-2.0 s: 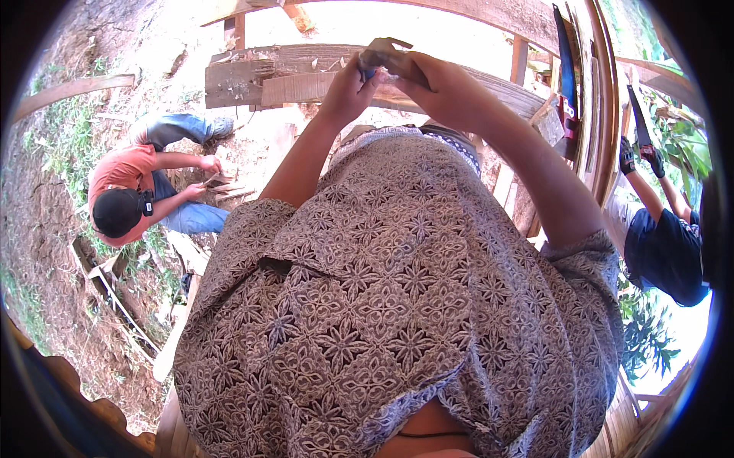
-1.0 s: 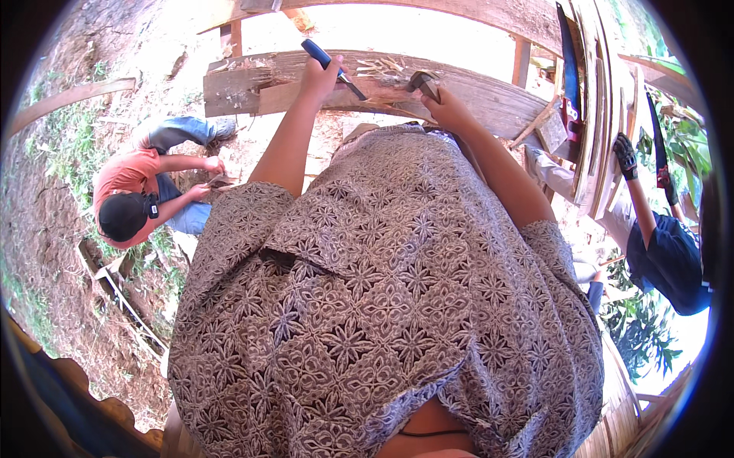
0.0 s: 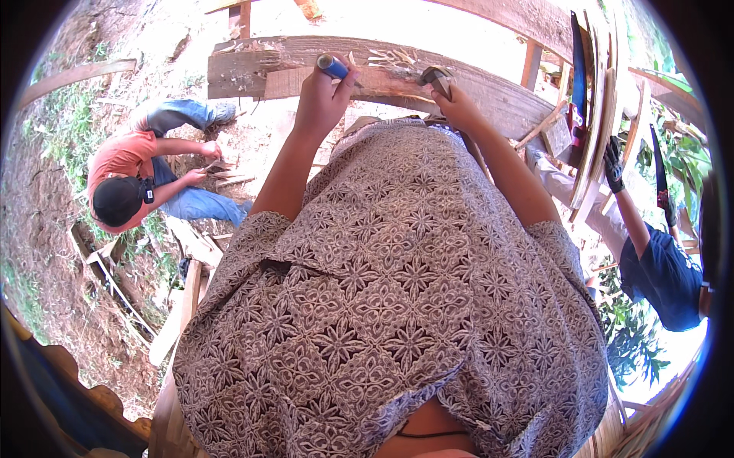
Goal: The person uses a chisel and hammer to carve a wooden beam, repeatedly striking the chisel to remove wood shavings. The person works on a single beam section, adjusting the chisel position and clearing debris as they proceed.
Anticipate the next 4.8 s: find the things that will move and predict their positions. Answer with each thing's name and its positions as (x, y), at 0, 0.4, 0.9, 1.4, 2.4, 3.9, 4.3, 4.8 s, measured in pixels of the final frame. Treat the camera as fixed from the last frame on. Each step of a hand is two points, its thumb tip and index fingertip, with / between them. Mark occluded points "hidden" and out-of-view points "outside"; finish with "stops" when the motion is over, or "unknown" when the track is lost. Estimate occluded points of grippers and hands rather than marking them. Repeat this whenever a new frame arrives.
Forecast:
blue-handled chisel: (341, 72) (350, 68) (361, 76) (354, 84) (353, 62) (330, 86) (330, 93) (321, 96)
claw hammer with wooden handle: (443, 89) (442, 88) (408, 77) (414, 91) (433, 89) (437, 90) (436, 89) (423, 80)
left hand: (357, 73)/(349, 70) (365, 72)/(355, 68) (375, 82)/(365, 73) (367, 89)/(364, 78) (366, 52)/(356, 51) (345, 87)/(341, 84) (346, 95)/(342, 90) (339, 97)/(332, 93)
right hand: (432, 92)/(436, 93) (432, 91)/(436, 93) (393, 78)/(402, 71) (389, 105)/(397, 95) (424, 91)/(429, 91) (432, 95)/(434, 92) (433, 97)/(434, 94) (413, 94)/(431, 74)

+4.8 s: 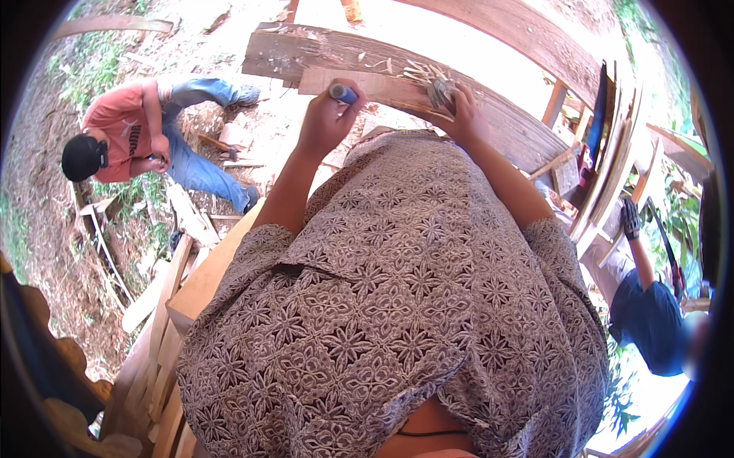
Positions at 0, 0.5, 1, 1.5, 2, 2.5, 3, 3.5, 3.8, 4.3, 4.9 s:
blue-handled chisel: (346, 96) (349, 106) (365, 76) (385, 56) (386, 55) (396, 66) (396, 43) (366, 48) (339, 72) (336, 79) (339, 81)
claw hammer with wooden handle: (445, 101) (465, 104) (460, 100) (492, 133) (485, 97) (441, 67) (477, 93) (463, 114) (457, 132) (448, 130) (448, 125)
short light-brown wooden plank: (388, 90) (398, 78) (401, 78) (411, 77) stops
left hand: (363, 101)/(358, 95) (366, 111)/(362, 105) (383, 84)/(379, 79) (402, 60)/(392, 62) (401, 64)/(393, 58) (406, 76)/(400, 67) (410, 45)/(399, 36) (378, 45)/(373, 42) (350, 70)/(346, 67) (348, 77)/(343, 75) (353, 82)/(346, 80)
right hand: (433, 113)/(453, 96) (456, 113)/(471, 100) (444, 112)/(467, 97) (476, 129)/(485, 140) (476, 100)/(476, 106) (413, 76)/(423, 69) (462, 86)/(467, 85) (456, 115)/(462, 117) (449, 133)/(456, 137) (441, 133)/(449, 138) (438, 127)/(445, 126)

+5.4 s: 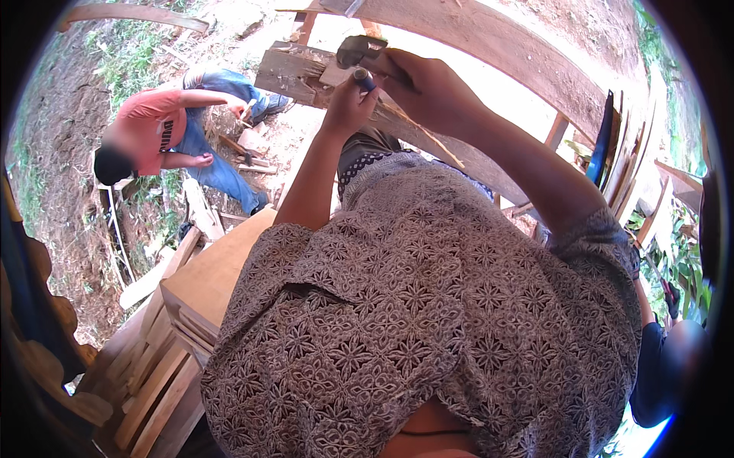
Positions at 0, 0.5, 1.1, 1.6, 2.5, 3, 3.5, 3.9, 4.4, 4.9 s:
blue-handled chisel: (366, 84) (371, 78) (387, 55) (376, 56) (347, 68) (350, 68) (355, 69) (355, 69) (372, 53) (366, 62)
claw hammer with wooden handle: (392, 69) (400, 71) (458, 119) (447, 118) (448, 114) (449, 68) (383, 37) (381, 55) (450, 114) (442, 121)
left hand: (379, 86)/(374, 80) (384, 79)/(377, 73) (398, 57)/(390, 49) (389, 58)/(383, 53) (360, 68)/(352, 65) (362, 71)/(355, 67) (367, 74)/(361, 70) (368, 71)/(360, 65) (382, 54)/(372, 45) (377, 69)/(372, 60)
right hand: (382, 77)/(379, 70) (395, 79)/(388, 61) (451, 123)/(456, 122) (441, 124)/(448, 123) (442, 121)/(447, 118) (429, 69)/(434, 68) (367, 62)/(371, 54) (377, 69)/(381, 60) (442, 119)/(449, 120) (436, 124)/(440, 125)

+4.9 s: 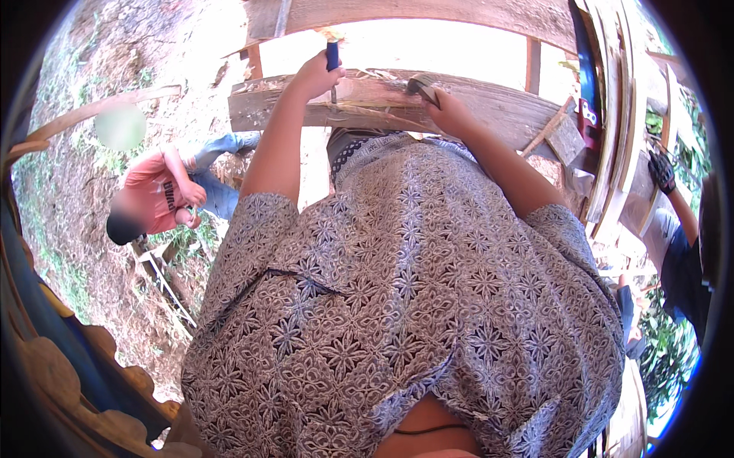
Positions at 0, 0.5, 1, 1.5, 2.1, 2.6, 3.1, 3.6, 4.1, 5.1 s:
blue-handled chisel: (333, 70) (300, 105) (299, 93) (301, 94) (305, 91) (308, 89) (306, 85) (315, 70) (336, 65) (283, 95)
claw hammer with wooden handle: (429, 96) (439, 93) (437, 92) (430, 90) (272, 101) (302, 81) (303, 74) (414, 90) (405, 100) (418, 87)
left hand: (345, 72)/(338, 66) (307, 101)/(301, 97) (306, 88)/(302, 87) (309, 89)/(307, 88) (317, 95)/(311, 88) (320, 85)/(311, 80) (318, 83)/(309, 79) (324, 64)/(311, 59) (347, 55)/(335, 51) (290, 90)/(286, 89)
right hand: (423, 102)/(429, 101) (436, 101)/(440, 96) (434, 102)/(438, 98) (423, 96)/(425, 90) (283, 113)/(282, 97) (297, 95)/(306, 82) (297, 84)/(310, 73) (403, 95)/(418, 96) (400, 108)/(409, 108) (412, 96)/(421, 95)

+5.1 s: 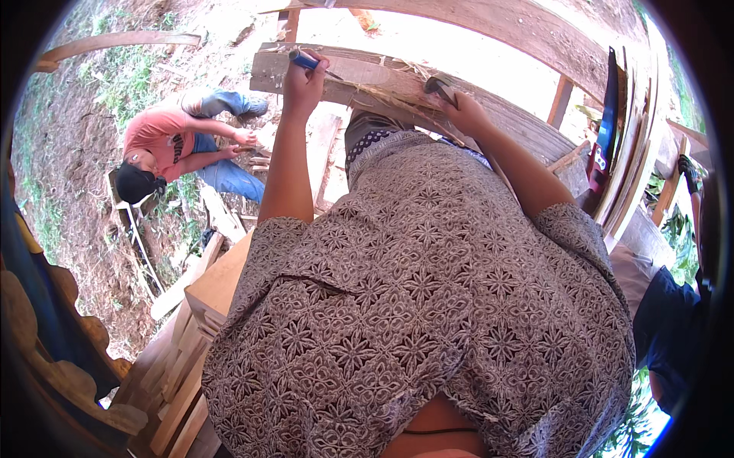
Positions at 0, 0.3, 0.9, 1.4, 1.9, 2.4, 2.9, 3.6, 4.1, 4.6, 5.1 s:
blue-handled chisel: (315, 65) (320, 64) (322, 62) (318, 66) (324, 71) (331, 53) (345, 37) (351, 45) (308, 105) (291, 86) (306, 77)
claw hammer with wooden handle: (447, 96) (447, 95) (448, 95) (294, 34) (299, 50) (421, 55) (451, 100) (451, 103) (460, 97) stops
left hand: (324, 62)/(320, 60) (329, 62)/(325, 58) (334, 60)/(327, 59) (333, 65)/(327, 62) (335, 64)/(329, 63) (344, 56)/(337, 52) (356, 33)/(348, 28) (360, 41)/(353, 31) (311, 102)/(303, 101) (294, 81)/(289, 82) (313, 71)/(309, 71)
right hand: (439, 102)/(447, 105) (439, 100)/(448, 104) (440, 99)/(449, 104) (287, 50)/(306, 45) (299, 63)/(316, 56) (413, 63)/(407, 48) (442, 105)/(451, 111) (445, 107)/(451, 110) (452, 102)/(461, 105) (451, 97)/(456, 96) (453, 99)/(459, 107)

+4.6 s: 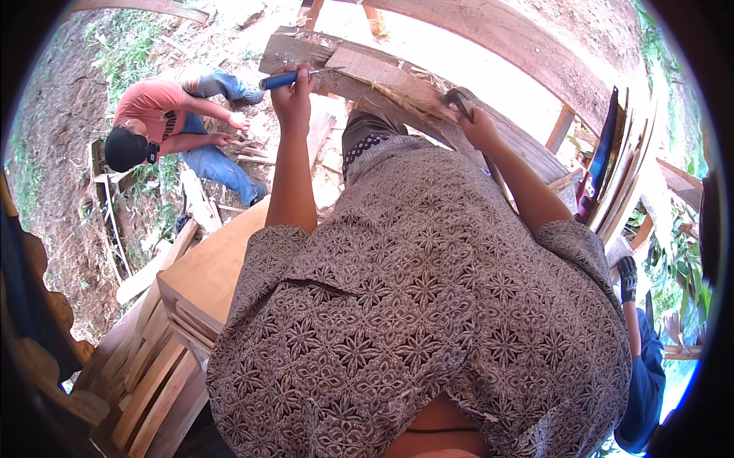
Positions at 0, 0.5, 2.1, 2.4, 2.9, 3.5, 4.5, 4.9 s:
blue-handled chisel: (300, 76) (318, 69) (326, 69) (345, 40) (376, 42) (279, 68) (299, 67) (311, 63)
claw hammer with wooden handle: (463, 108) (461, 110) (333, 43) (446, 78) (440, 108) (447, 109) (420, 71) (303, 41)
left hand: (305, 71)/(300, 72) (326, 64)/(322, 64) (339, 70)/(334, 68) (354, 46)/(341, 38) (378, 48)/(370, 37) (290, 61)/(285, 60) (308, 63)/(305, 61) (322, 60)/(317, 58)
right hand: (454, 111)/(458, 111) (455, 113)/(459, 122) (327, 56)/(342, 49) (435, 83)/(429, 72) (430, 117)/(431, 106) (437, 116)/(446, 118) (402, 76)/(413, 77) (293, 51)/(304, 43)

